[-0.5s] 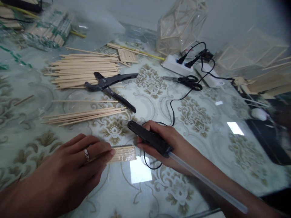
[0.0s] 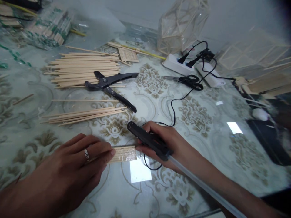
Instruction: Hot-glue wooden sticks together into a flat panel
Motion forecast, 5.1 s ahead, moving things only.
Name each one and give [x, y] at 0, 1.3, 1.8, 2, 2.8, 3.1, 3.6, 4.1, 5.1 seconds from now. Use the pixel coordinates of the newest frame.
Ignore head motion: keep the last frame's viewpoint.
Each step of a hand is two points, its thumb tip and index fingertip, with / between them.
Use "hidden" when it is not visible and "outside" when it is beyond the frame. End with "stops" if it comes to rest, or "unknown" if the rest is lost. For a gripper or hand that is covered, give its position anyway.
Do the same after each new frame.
black hot glue gun: [150, 140] [154, 134] [155, 137] [151, 146] [148, 150] stops
right hand: [136, 148]/[145, 144] [139, 143]/[145, 140] [138, 144]/[146, 142] [133, 157]/[146, 146] [136, 158]/[147, 150] [137, 158]/[147, 150] [138, 159]/[148, 151] [143, 159]/[147, 151] [141, 159]/[148, 151]

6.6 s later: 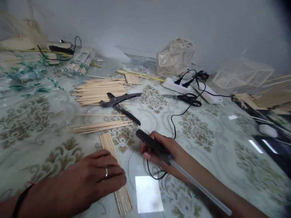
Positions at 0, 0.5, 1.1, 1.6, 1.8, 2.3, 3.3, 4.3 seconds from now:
black hot glue gun: [155, 147] [160, 145] [157, 145] [154, 148] [153, 155] [158, 147] [170, 138] [162, 147]
flat panel of wooden sticks: [115, 173] [115, 172] [115, 172] [119, 176] [120, 175] [117, 158] stops
right hand: [139, 156]/[149, 152] [142, 149]/[146, 148] [143, 148]/[145, 144] [141, 153]/[146, 150] [141, 159]/[146, 155] [145, 153]/[149, 147] [155, 147]/[162, 144] [145, 155]/[152, 149]

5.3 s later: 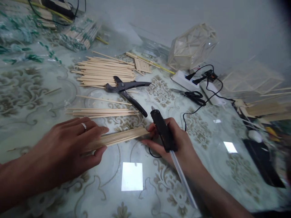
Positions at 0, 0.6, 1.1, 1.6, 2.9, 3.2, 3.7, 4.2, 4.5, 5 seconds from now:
black hot glue gun: [164, 130] [167, 131] [173, 133] [175, 147] [161, 137] [160, 136] [166, 137] [166, 138] [164, 138] [164, 137]
flat panel of wooden sticks: [119, 137] [114, 137] [113, 137] [116, 138] [118, 140] [110, 141] [116, 143] stops
left hand: [100, 139]/[106, 132] [99, 137]/[101, 132] [92, 136]/[93, 138] [99, 142]/[103, 135] [97, 149]/[118, 141] [85, 142]/[94, 140] [94, 147]/[102, 147] [86, 154]/[104, 150] [91, 150]/[103, 149] [100, 145]/[101, 148]
right hand: [143, 139]/[157, 132] [145, 133]/[156, 131] [146, 133]/[156, 130] [149, 140]/[161, 140] [142, 141]/[149, 138] [139, 140]/[150, 138] [143, 142]/[151, 136] [143, 142]/[153, 137] stops

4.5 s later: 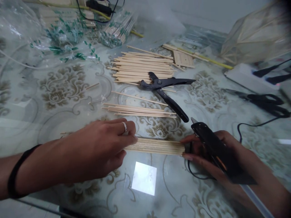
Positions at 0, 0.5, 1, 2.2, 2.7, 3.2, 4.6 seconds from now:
black hot glue gun: [218, 153] [217, 152] [214, 151] outside [169, 157] [172, 165] [173, 167]
flat panel of wooden sticks: [148, 145] [147, 145] [147, 145] [145, 144] [134, 144] [137, 144] [138, 144]
left hand: [123, 146]/[135, 148] [132, 144]/[133, 147] [130, 143]/[132, 146] [126, 146]/[132, 140] [124, 146]/[126, 141] [127, 146]/[127, 149] [126, 147]/[126, 150]
right hand: [183, 152]/[196, 148] [183, 154]/[198, 150] [184, 152]/[195, 148] outside [151, 164]/[154, 161] [148, 164]/[164, 173] [150, 163]/[163, 173]

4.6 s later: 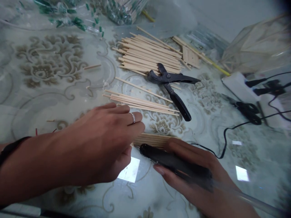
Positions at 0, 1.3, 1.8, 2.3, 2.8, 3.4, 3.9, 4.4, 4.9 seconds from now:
black hot glue gun: [177, 165] [180, 167] [182, 165] [185, 165] [183, 162] [184, 164] [192, 167] [195, 169] [195, 169]
flat panel of wooden sticks: [142, 139] [142, 140] [141, 140] [142, 140] [141, 139] [153, 140] [154, 141] stops
left hand: [128, 142]/[129, 145] [125, 139]/[126, 147] [126, 139]/[127, 146] [127, 139]/[127, 145] [127, 139]/[131, 140] [136, 140]/[142, 144] [137, 140]/[143, 145] [138, 138]/[143, 145] [146, 141]/[146, 147]
right hand: [153, 160]/[166, 171] [158, 160]/[168, 174] [158, 161]/[168, 177] [160, 160]/[169, 174] [162, 157]/[163, 166] [162, 156]/[165, 166] [171, 160]/[175, 170] [173, 162]/[172, 165] [175, 162]/[170, 165]

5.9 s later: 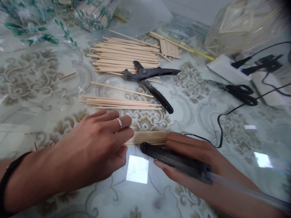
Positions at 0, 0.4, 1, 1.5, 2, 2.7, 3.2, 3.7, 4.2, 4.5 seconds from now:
black hot glue gun: [177, 162] [178, 161] [179, 161] [181, 159] [186, 157] [182, 153] [182, 151] [186, 154] [187, 153] [188, 155]
flat panel of wooden sticks: [135, 138] [133, 138] [129, 138] [129, 138] [129, 138] [129, 137] [142, 139] [145, 138] stops
left hand: [124, 139]/[127, 145] [121, 137]/[125, 143] [117, 136]/[118, 145] [117, 137]/[118, 144] [117, 137]/[120, 141] [118, 135]/[127, 134] [137, 137]/[140, 141] [137, 138]/[139, 142] stops
right hand: [160, 156]/[159, 164] [160, 156]/[165, 170] [158, 155]/[166, 170] [157, 157]/[165, 168] [162, 155]/[182, 170] [163, 155]/[175, 162] [164, 154]/[174, 160] [165, 157]/[177, 162] [165, 154]/[181, 162] [164, 155]/[181, 165]

